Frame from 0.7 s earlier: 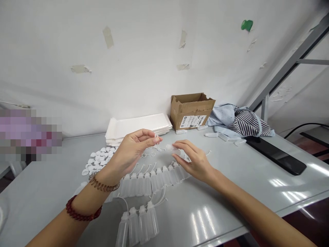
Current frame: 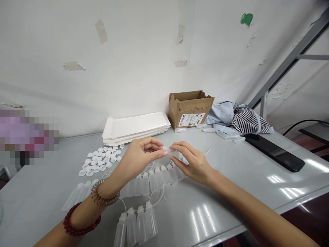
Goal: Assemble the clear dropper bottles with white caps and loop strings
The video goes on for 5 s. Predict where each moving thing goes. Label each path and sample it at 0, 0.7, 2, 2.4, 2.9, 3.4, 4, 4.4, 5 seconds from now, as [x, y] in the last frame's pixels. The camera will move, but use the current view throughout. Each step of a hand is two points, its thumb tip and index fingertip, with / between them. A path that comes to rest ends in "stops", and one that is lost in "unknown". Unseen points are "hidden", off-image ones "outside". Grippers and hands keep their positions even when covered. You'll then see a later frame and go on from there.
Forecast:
clear dropper bottle: [174, 153] [171, 158] [162, 218] [160, 220] stops
clear dropper bottle: [208, 130] [208, 130] [208, 130] [208, 130] [208, 130] [208, 130] [209, 131] [208, 130] [169, 161]
white cap with loop string: [166, 149] [168, 148] [160, 200] [158, 200] [157, 201] [157, 204] stops
white cap with loop string: hidden hidden hidden hidden hidden hidden [144, 151] [144, 141] [152, 161]
left hand: [168, 153]/[165, 148] [167, 152]/[168, 148] [155, 223]/[163, 202] [155, 224]/[161, 205] [158, 226]/[159, 207] [156, 203]/[155, 189] [145, 154]/[143, 160] [147, 138]/[146, 144] [150, 163]/[155, 160]
right hand: [174, 156]/[169, 149] [172, 158]/[165, 148] [166, 201]/[166, 206] [164, 200]/[169, 206] [165, 199]/[170, 203] [165, 205]/[165, 203] [213, 132]/[206, 128] [212, 132]/[205, 129] [171, 163]/[164, 158]

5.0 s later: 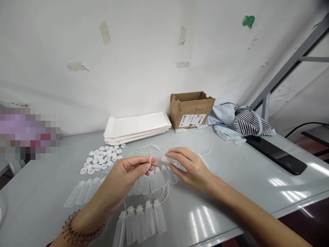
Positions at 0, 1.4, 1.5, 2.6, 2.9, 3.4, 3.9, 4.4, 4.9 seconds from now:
clear dropper bottle: [170, 160] [163, 174] [163, 171] [170, 217] stops
clear dropper bottle: [222, 136] [222, 136] [222, 136] hidden hidden hidden hidden [224, 135] [211, 135]
white cap with loop string: [152, 160] [158, 169] [159, 165] [168, 199] [167, 198] [165, 200] stops
white cap with loop string: hidden hidden hidden hidden hidden hidden hidden [151, 146] [141, 149]
left hand: [151, 162]/[155, 159] [161, 175]/[159, 170] [161, 175]/[159, 164] [162, 225]/[171, 203] [164, 225]/[167, 206] [173, 225]/[166, 195] [151, 153]/[154, 155] [150, 147]/[151, 153] [143, 152]/[142, 152]
right hand: [171, 163]/[164, 157] [165, 177]/[156, 170] [166, 174]/[158, 169] [205, 135]/[201, 142] [201, 138]/[197, 145] [206, 127]/[205, 132] [221, 138]/[214, 135] [228, 138]/[223, 135] [207, 137]/[206, 134]

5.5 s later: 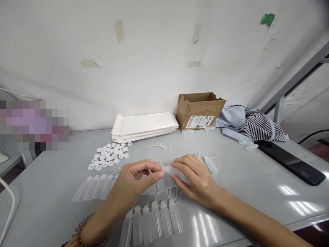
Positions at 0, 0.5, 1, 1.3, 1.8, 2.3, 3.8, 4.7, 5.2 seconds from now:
clear dropper bottle: [170, 169] [170, 171] [170, 172] [172, 174] [180, 184] [183, 201] [182, 215] stops
white cap with loop string: [162, 169] [163, 171] [163, 173] [171, 166] [176, 170] [181, 184] [179, 193] [178, 198] [178, 198]
white cap with loop string: hidden hidden hidden hidden hidden hidden hidden [165, 147] [151, 137]
left hand: [164, 170]/[163, 175] [164, 166]/[163, 169] [164, 166]/[164, 174] [166, 171]/[167, 181] [177, 193]/[180, 167] [176, 207]/[188, 185] [188, 228]/[179, 199] [165, 149]/[168, 151] [152, 136]/[153, 136]
right hand: [175, 174]/[170, 167] [174, 174]/[171, 167] [175, 177]/[170, 167] [175, 178]/[168, 165] [180, 180]/[169, 177] [194, 174]/[184, 178] [188, 199]/[187, 202] [196, 134]/[189, 130] [191, 133]/[185, 132]

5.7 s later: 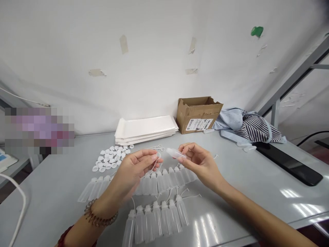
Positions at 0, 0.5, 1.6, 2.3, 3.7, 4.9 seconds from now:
clear dropper bottle: [175, 154] [170, 165] [176, 171] [185, 186] [189, 214] [190, 210]
white cap with loop string: [158, 156] [161, 162] [172, 161] [180, 172] [186, 193] [185, 196]
left hand: [158, 154]/[158, 154] [161, 159]/[160, 160] [169, 173]/[168, 160] [181, 192]/[185, 168] [194, 229]/[186, 204] [146, 152]/[149, 149]
right hand: [179, 158]/[184, 156] [174, 173]/[178, 174] [176, 167]/[169, 164] [191, 186]/[185, 147] [191, 196]/[198, 202] [200, 149]/[202, 155]

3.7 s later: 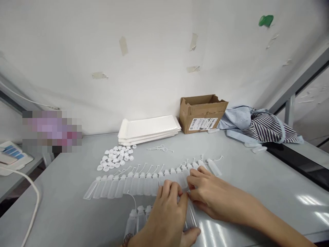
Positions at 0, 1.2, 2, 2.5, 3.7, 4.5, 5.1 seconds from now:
clear dropper bottle: [213, 130] [213, 130] [213, 130] [214, 130] [171, 176] [169, 175] [173, 179]
white cap with loop string: hidden hidden [164, 146] [159, 136] [165, 173] [163, 174] [167, 178]
left hand: [196, 233]/[188, 206] [147, 153]/[151, 149] [167, 149]/[164, 152] [161, 134]/[161, 139] [165, 169]/[163, 179] [164, 173]/[162, 183] [167, 174]/[163, 189]
right hand: [193, 198]/[200, 205] [202, 149]/[204, 155] [235, 131]/[229, 128] [223, 138]/[209, 130] [173, 182]/[180, 184] [172, 182]/[178, 183] [175, 185]/[170, 172]

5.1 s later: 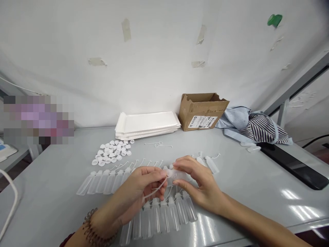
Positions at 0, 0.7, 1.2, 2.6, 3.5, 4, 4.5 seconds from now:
clear dropper bottle: [176, 175] [185, 180] [196, 189] [197, 205] [199, 203] stops
clear dropper bottle: [248, 144] [248, 144] [248, 144] [248, 144] [245, 142] [243, 141] [234, 133]
white cap with loop string: [168, 174] [181, 168] [190, 174] [193, 189] stops
white cap with loop string: hidden hidden hidden hidden [158, 143] [160, 148] [160, 154]
left hand: [169, 170]/[165, 185] [183, 190]/[183, 165] [194, 199]/[197, 177] [195, 212]/[196, 197] [158, 146]/[157, 151] [161, 150]/[159, 155] [158, 151]/[157, 151]
right hand: [177, 181]/[172, 168] [187, 172]/[175, 168] [200, 162]/[193, 160] [203, 187]/[199, 192] [245, 138]/[244, 139] [239, 142]/[241, 139] [232, 137]/[230, 134]

